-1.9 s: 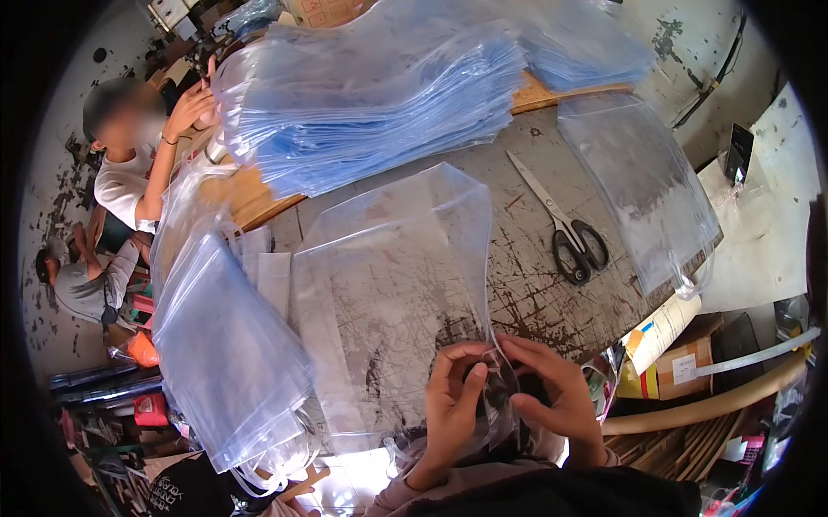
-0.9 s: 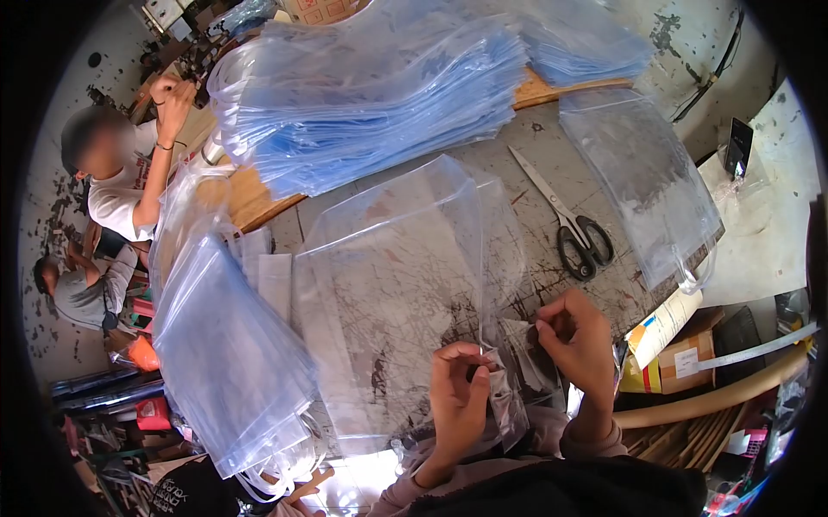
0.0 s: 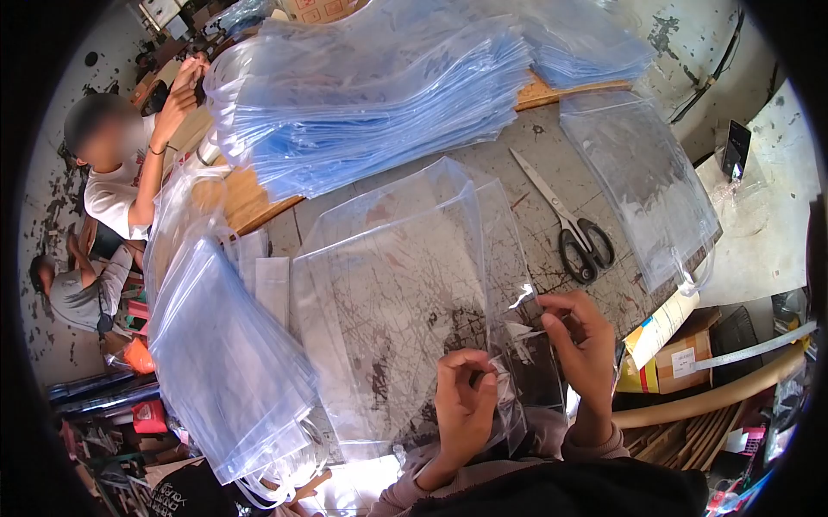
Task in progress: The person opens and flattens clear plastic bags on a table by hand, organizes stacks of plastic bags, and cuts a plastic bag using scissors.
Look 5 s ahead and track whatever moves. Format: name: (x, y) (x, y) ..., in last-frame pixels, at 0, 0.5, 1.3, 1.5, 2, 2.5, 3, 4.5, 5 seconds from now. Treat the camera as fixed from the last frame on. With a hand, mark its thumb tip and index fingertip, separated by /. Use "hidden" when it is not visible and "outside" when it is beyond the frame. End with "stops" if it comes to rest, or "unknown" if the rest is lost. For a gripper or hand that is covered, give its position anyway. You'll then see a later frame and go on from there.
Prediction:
large clear plastic bag with handles: (406, 310) (407, 311) (467, 300) (468, 306) (490, 302) (502, 294) (461, 306) (463, 312) (456, 314)
left hand: (492, 376)/(479, 355) (520, 380)/(506, 359) (404, 396)/(364, 364) (398, 391)/(352, 358) (436, 408)/(449, 373) (442, 416)/(458, 367) (381, 403)/(372, 395) (369, 400)/(362, 395) (389, 401)/(381, 394)
right hand: (543, 322)/(543, 304) (519, 329)/(514, 298) (594, 300)/(596, 292) (593, 300)/(597, 290) (588, 299)/(592, 290) (603, 389)/(597, 390) (573, 328)/(593, 283) (652, 296)/(659, 268) (589, 308)/(590, 278)

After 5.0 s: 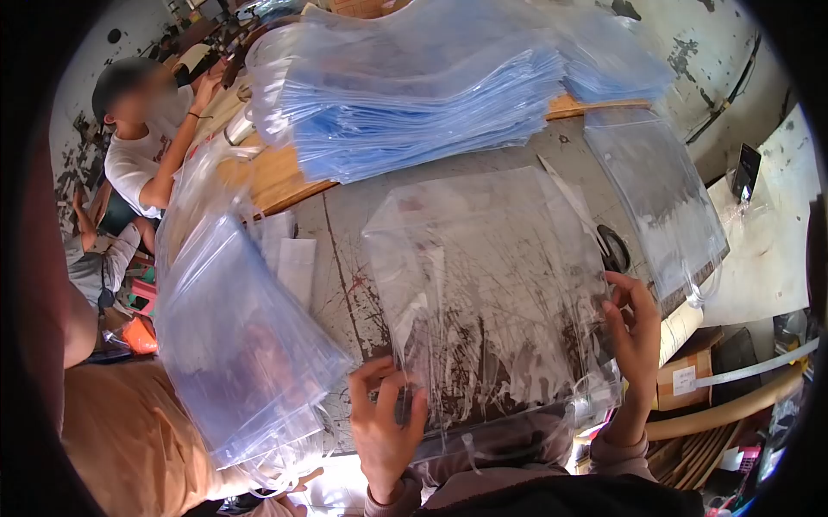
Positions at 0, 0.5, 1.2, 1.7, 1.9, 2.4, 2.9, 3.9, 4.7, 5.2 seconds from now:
large clear plastic bag with handles: (485, 304) (484, 301) (483, 301) (484, 298) (480, 298) (481, 298) (481, 300) (499, 285) (527, 345) (517, 373)
left hand: (411, 388)/(405, 381) (411, 388)/(411, 383) (397, 381)/(410, 381) (389, 372)/(392, 387) (386, 371)/(388, 390) (395, 375)/(401, 373) (391, 376)/(401, 381) (455, 434)/(439, 381) (427, 427)/(440, 397) (413, 405)/(421, 382)
right hand: (607, 307)/(609, 278) (597, 310)/(596, 283) (600, 298)/(598, 275) (600, 294)/(597, 272) (601, 294)/(598, 271) (601, 293)/(599, 271) (599, 294)/(598, 273) (607, 299)/(606, 282) (548, 294)/(576, 285) (564, 290)/(593, 282)

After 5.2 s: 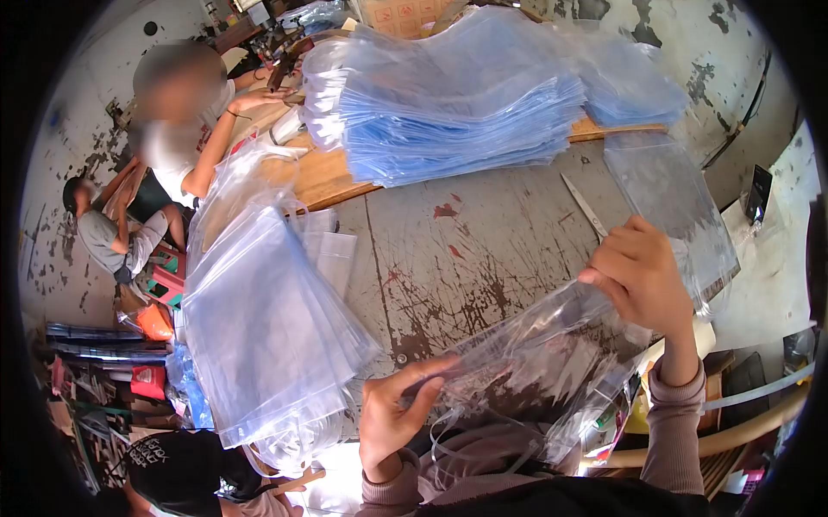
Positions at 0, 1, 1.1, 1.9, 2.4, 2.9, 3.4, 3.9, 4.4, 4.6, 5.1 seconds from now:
large clear plastic bag with handles: (537, 359) (483, 212) (455, 270) (445, 311) (451, 312) (448, 304) (452, 302) (451, 303) (446, 303) (446, 303) (500, 301)
black-handled scissors: (608, 242) (608, 242) (608, 242) (603, 240) (617, 273) (617, 370) (611, 369) (615, 366) (611, 363) (611, 363) (635, 327)
left hand: (437, 391)/(447, 368) (448, 394)/(372, 358) (383, 406)/(321, 372) (566, 403)/(556, 357) (567, 411)/(572, 360) (563, 403)/(563, 362) (549, 402)/(560, 386) (554, 403)/(565, 398) (539, 405)/(531, 412) (541, 404)/(533, 411) (553, 413)/(539, 354)
right hand: (580, 283)/(605, 277) (659, 223)/(636, 243) (611, 274)/(596, 275) (613, 265)/(619, 238) (634, 295)/(633, 260) (595, 416)/(616, 365) (586, 409)/(606, 371) (593, 405)/(608, 370) (594, 402)/(607, 361) (594, 402)/(608, 359) (625, 357)/(642, 317)

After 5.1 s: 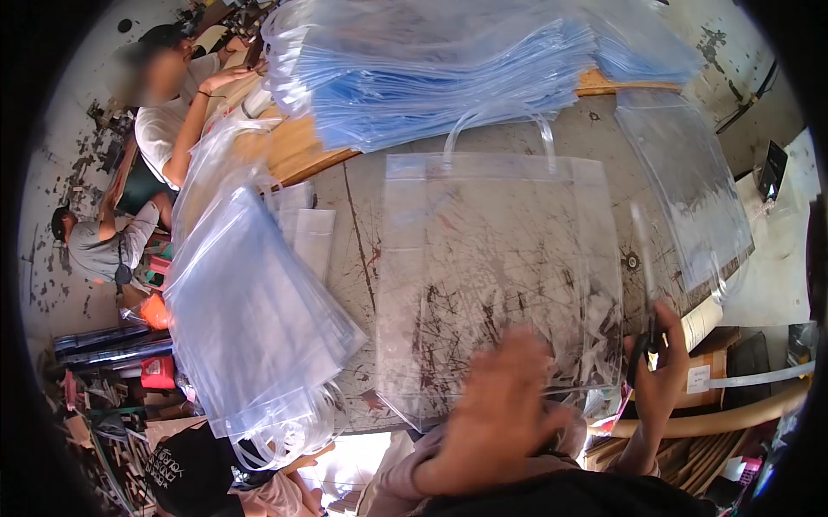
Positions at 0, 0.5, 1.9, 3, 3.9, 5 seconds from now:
large clear plastic bag with handles: (498, 282) (528, 279) (530, 273) (269, 354) (505, 255) (419, 299)
black-handled scissors: (649, 310) (595, 307) (591, 311) (614, 296) (647, 302) (620, 305)
left hand: (556, 410)/(543, 347) (492, 410)/(498, 372) (529, 405)/(542, 373) (229, 484)/(196, 460) (544, 417)/(526, 335) (397, 395)/(341, 361)
right hand: (637, 345)/(658, 302) (616, 349)/(613, 305) (612, 351)/(610, 307) (623, 342)/(630, 295) (649, 340)/(662, 299) (617, 351)/(636, 314)

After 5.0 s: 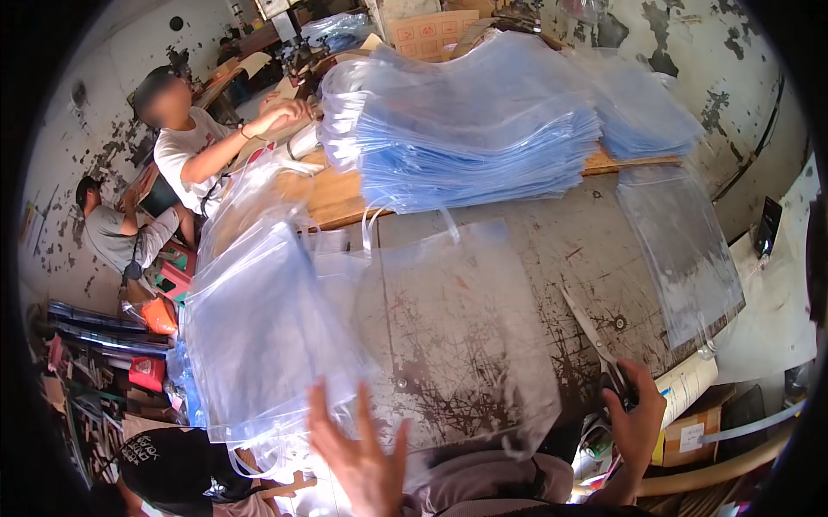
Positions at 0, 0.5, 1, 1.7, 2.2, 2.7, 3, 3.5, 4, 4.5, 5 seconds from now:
large clear plastic bag with handles: (433, 343) (457, 332) (442, 343) stops
black-handled scissors: (605, 359) (581, 376) (616, 322) (605, 327) (605, 327) (605, 327) (604, 326) (605, 326) (604, 325) (607, 330) (622, 330)
left hand: (403, 423)/(361, 384) (533, 451)/(540, 407) (489, 484)/(485, 431) (567, 426)/(567, 394) (550, 424)/(559, 385) (554, 425)/(557, 376) (560, 427)/(558, 380) (561, 425)/(558, 378) (561, 425)/(559, 378) (558, 428)/(559, 390) (551, 425)/(561, 384)
right hand: (602, 400)/(620, 367) (598, 387)/(613, 367) (601, 370)/(634, 336) (613, 362)/(627, 336) (612, 361)/(626, 336) (610, 364)/(625, 339) (609, 363)/(622, 339) (608, 363)/(621, 340) (609, 362)/(621, 340) (612, 365)/(629, 340) (632, 366)/(641, 338)

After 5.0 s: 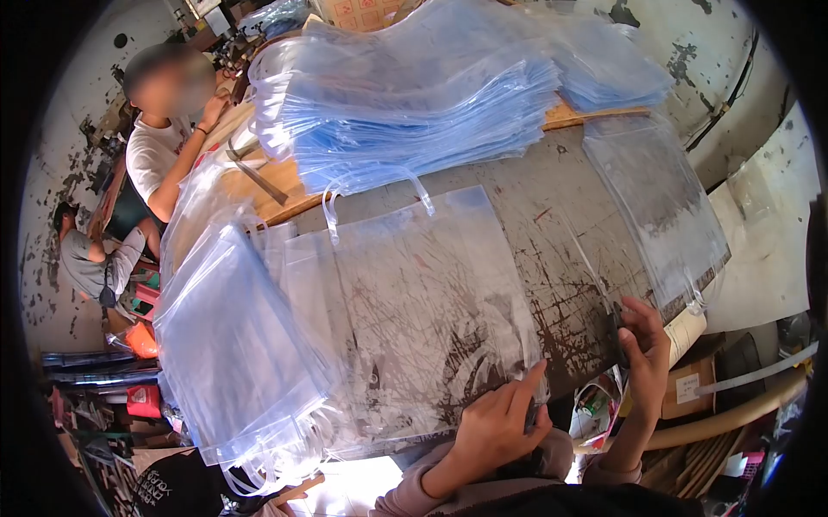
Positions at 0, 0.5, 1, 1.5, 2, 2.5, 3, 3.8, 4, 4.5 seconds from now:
black-handled scissors: (604, 295) (606, 321) (605, 319) (608, 314) (573, 327) (595, 303) (584, 277) stops
left hand: (539, 405)/(543, 361) (549, 407)/(543, 376) (536, 408)/(534, 390) (517, 419)/(511, 412) (519, 414)/(513, 411) (516, 410)/(518, 403) (518, 407)/(524, 398) (517, 402)/(542, 379) (530, 404)/(539, 377) (538, 413)/(537, 357)
right hand: (620, 333)/(627, 301) (605, 379)/(616, 327) (603, 373)/(613, 327) (603, 364)/(617, 325) (571, 373)/(585, 335) (593, 346)/(609, 321) (585, 317)/(599, 297) stops

